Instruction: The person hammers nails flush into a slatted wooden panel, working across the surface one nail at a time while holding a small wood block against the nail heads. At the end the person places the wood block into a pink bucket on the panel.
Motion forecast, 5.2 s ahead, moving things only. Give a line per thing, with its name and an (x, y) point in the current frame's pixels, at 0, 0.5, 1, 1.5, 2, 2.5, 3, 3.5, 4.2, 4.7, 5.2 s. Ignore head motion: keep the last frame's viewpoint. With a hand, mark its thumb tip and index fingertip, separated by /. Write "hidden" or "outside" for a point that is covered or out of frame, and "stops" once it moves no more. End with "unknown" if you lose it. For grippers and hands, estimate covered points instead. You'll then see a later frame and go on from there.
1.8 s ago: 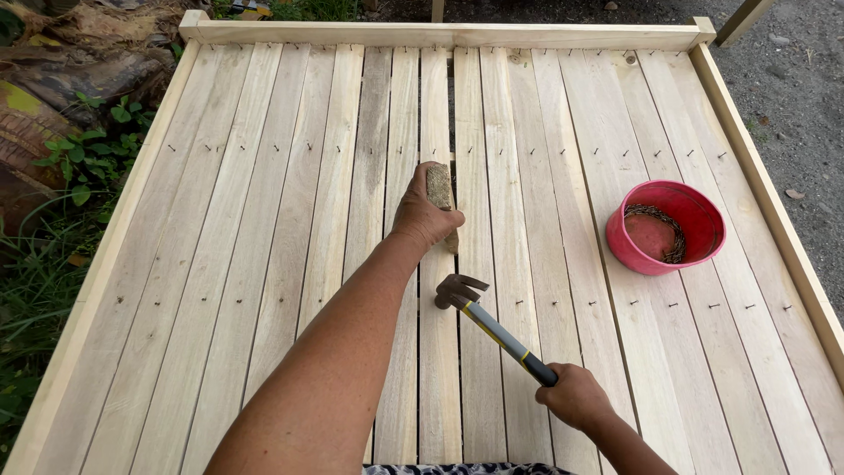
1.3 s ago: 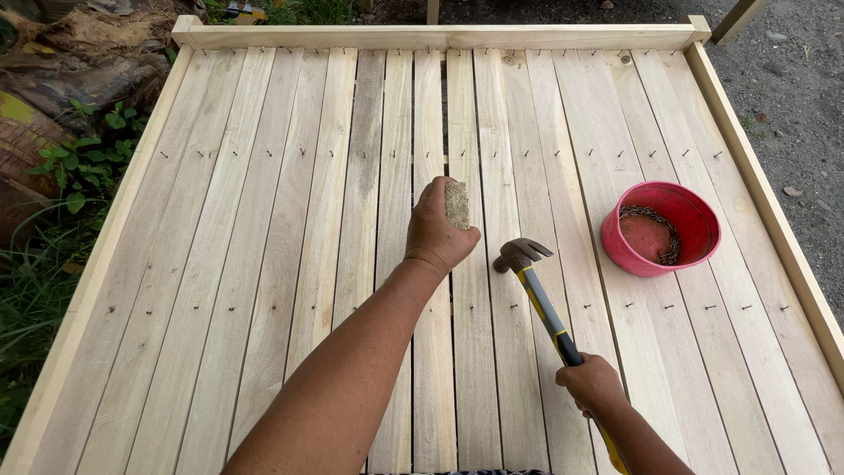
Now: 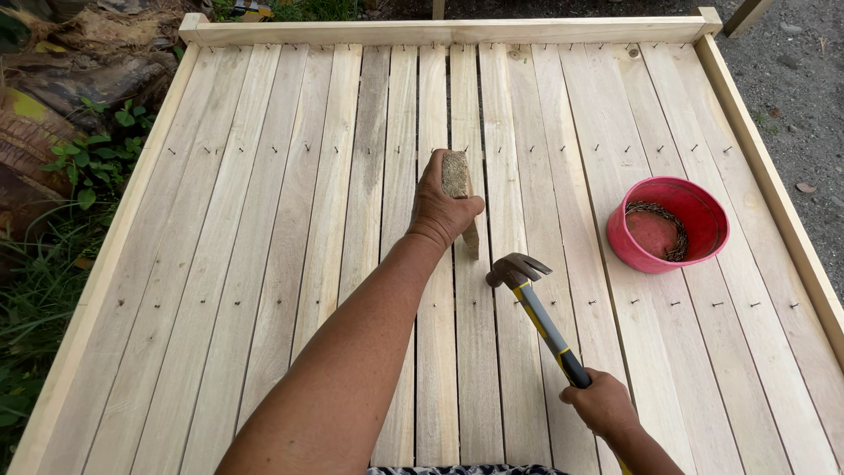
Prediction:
wooden wedge block: (460, 193) (463, 192) (468, 197) (466, 210) (496, 236) (428, 235) (418, 234) (424, 200) (508, 213) (514, 214) (509, 207)
claw hammer with yellow and black handle: (549, 330) (536, 342) (517, 349) (540, 330) (516, 315) (513, 302) (503, 302) (500, 305) (538, 345) (583, 336) (603, 302)
left hand: (477, 204)/(460, 158) (481, 206)/(463, 161) (483, 214)/(469, 169) (486, 232)/(468, 189) (498, 257)/(506, 205) (478, 284)/(485, 240) (457, 268)/(472, 228) (454, 226)/(423, 173) (533, 244)/(512, 190) (534, 253)/(523, 186) (534, 238)/(510, 171)
right hand: (561, 396)/(570, 397) (560, 408)/(566, 398) (555, 408)/(559, 409) (579, 393)/(578, 388) (541, 369)/(548, 375) (548, 356)/(553, 356) (531, 360)/(537, 364) (532, 363)/(538, 366) (565, 416)/(577, 414) (575, 406)/(586, 407) (592, 361)/(607, 370)

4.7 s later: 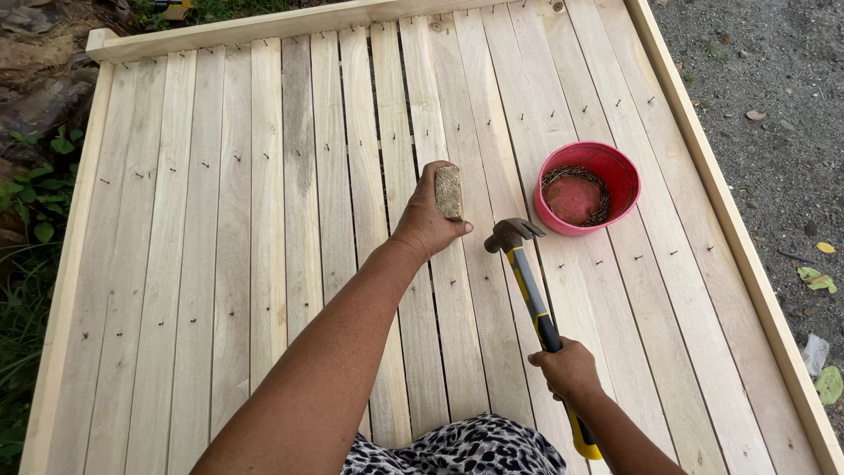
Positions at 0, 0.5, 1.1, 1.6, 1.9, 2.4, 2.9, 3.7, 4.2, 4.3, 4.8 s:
wooden wedge block: (448, 195) (443, 189) (459, 189) (462, 191) (459, 204) (459, 201) (460, 201) (461, 194) (466, 185) stops
claw hammer with yellow and black handle: (534, 297) (539, 268) (543, 229) (540, 244) (529, 257) (530, 254) (528, 258) (537, 264) (543, 302) (535, 313) (490, 323)
left hand: (472, 231)/(453, 167) (471, 215)/(440, 153) (482, 219)/(456, 159) (486, 220)/(462, 164) (482, 222)/(456, 164) (479, 220)/(452, 165) (490, 220)/(466, 167) (491, 219)/(465, 166) (488, 217)/(470, 154) stops
right hand: (530, 362)/(541, 361) (533, 323)/(548, 329) (544, 301)/(557, 301) (544, 309)/(558, 309) (539, 319)/(553, 319) (540, 317)/(552, 330) (527, 317)/(537, 314) (517, 306)/(538, 323) (526, 340)/(542, 354) (528, 353)/(542, 356) (496, 361)/(514, 363)

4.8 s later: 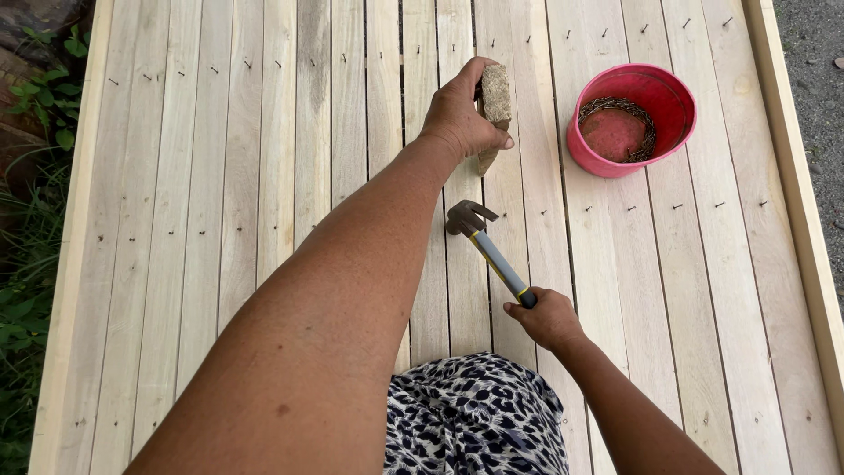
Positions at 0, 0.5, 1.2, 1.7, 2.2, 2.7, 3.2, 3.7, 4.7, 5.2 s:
wooden wedge block: (494, 111) (495, 110) (493, 112) (494, 114) (489, 120) (509, 125) (493, 98) (480, 99) (477, 111) (483, 120)
claw hammer with yellow and black handle: (502, 268) (517, 261) (518, 270) (511, 260) (526, 254) (565, 222) (566, 228) (567, 226) (556, 224) (549, 240)
left hand: (515, 147)/(502, 72) (518, 146)/(502, 74) (517, 149)/(499, 76) (517, 149)/(498, 79) (511, 156)/(493, 86) (535, 172)/(516, 105) (518, 122)/(491, 59) (500, 53)/(462, 10) (507, 130)/(483, 76) (503, 103)/(487, 75)
right hand: (504, 306)/(523, 311) (507, 300)/(525, 313) (515, 309)/(532, 311) (515, 305)/(530, 308) (526, 300)/(542, 304) (563, 272)/(582, 282) (563, 278)/(581, 284) (577, 276)/(596, 280) (599, 259)/(603, 261) (585, 281)/(586, 285)

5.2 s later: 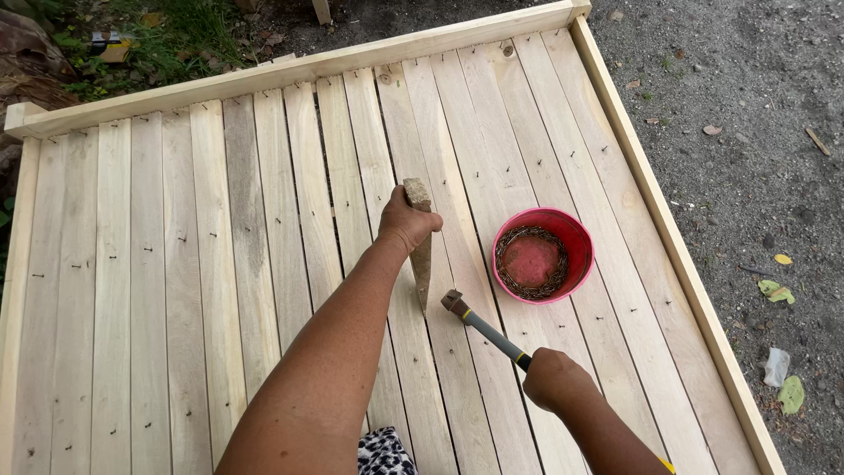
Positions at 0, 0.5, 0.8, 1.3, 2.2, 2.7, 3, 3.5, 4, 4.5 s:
wooden wedge block: (421, 240) (437, 249) (429, 251) (451, 259) (455, 240) (464, 251) (442, 254) (444, 249) (477, 237) (476, 238)
claw hammer with yellow and black handle: (501, 340) (507, 349) (508, 349) (507, 364) (494, 342) (502, 309) (494, 312) (502, 323) (509, 343) (492, 366)
left hand: (436, 226)/(417, 198) (463, 260)/(444, 219) (460, 256)/(440, 222) (480, 270)/(461, 224) (500, 226)/(468, 192) (489, 270)/(467, 222) (468, 278)/(450, 232) (475, 251)/(448, 214) (509, 259)/(492, 200) (510, 256)/(486, 208)
right hand: (539, 381)/(542, 381) (512, 397)/(529, 407) (508, 400)/(524, 409) (492, 413)/(506, 419) (471, 339)/(476, 359) (511, 297)/(496, 304) (494, 308)/(494, 307) (500, 326)/(499, 330) (514, 346)/(503, 349) (490, 357)/(477, 366)

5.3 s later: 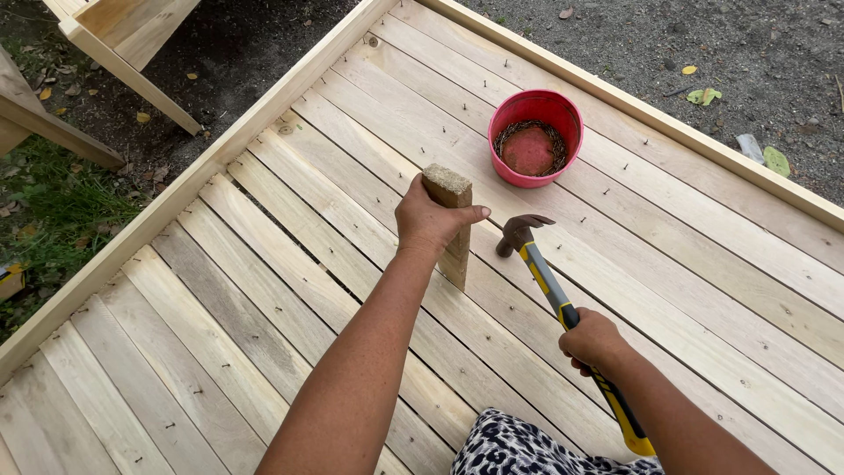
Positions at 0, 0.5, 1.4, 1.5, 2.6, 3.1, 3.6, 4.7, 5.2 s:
wooden wedge block: (451, 222) (441, 222) (455, 189) (453, 203) (444, 231) stops
claw hammer with yellow and black handle: (558, 301) (549, 297) (564, 306) (576, 305) (537, 268) (544, 269) (540, 274) (550, 277) (579, 286)
left hand: (492, 211)/(442, 181) (481, 214)/(430, 187) (492, 182)/(443, 159) (492, 198)/(442, 168) (488, 238)/(434, 204) (486, 237)/(434, 205) (484, 236)/(437, 205) stops
right hand: (563, 347)/(565, 332) (551, 341)/(566, 345) (555, 340)/(574, 355) (562, 338)/(582, 354) (525, 306)/(546, 319) (534, 316)/(563, 334) (543, 323)/(573, 339) (553, 322)/(580, 339) (575, 329)/(595, 342)

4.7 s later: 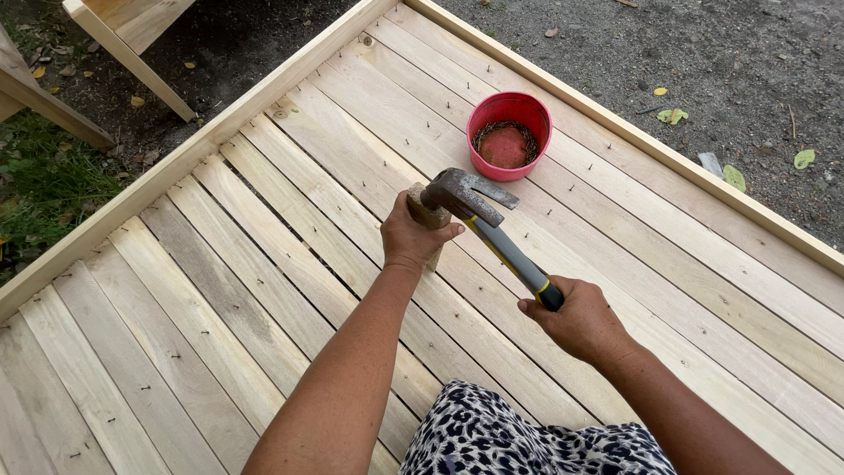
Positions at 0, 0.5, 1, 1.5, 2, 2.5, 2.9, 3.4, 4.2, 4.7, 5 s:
wooden wedge block: (427, 215) (427, 216) (426, 215) (423, 216) (421, 214) (416, 211) (402, 216) (407, 184) (450, 192) (431, 191) (435, 193)
claw hammer with yellow and black handle: (517, 261) (545, 275) (540, 304) (535, 311) (546, 313) (536, 320) (543, 320) (557, 332) (556, 320) (582, 273) (580, 270)
left hand: (465, 224)/(425, 195) (462, 228)/(421, 199) (459, 224)/(420, 197) (457, 225)/(417, 198) (453, 222)/(409, 192) (449, 221)/(405, 192) (440, 213)/(398, 189) (447, 178)/(394, 150) (490, 201)/(444, 170) (469, 190)/(423, 168) (474, 197)/(428, 172)
right hand: (517, 303)/(541, 320) (539, 315)/(557, 328) (554, 344)/(570, 353) (546, 347)/(563, 358) (558, 350)/(572, 361) (563, 364)/(570, 367) (566, 368)/(577, 371) (580, 375)/(592, 379) (574, 365)/(586, 368) (572, 316)/(588, 324) (567, 312)/(582, 319)

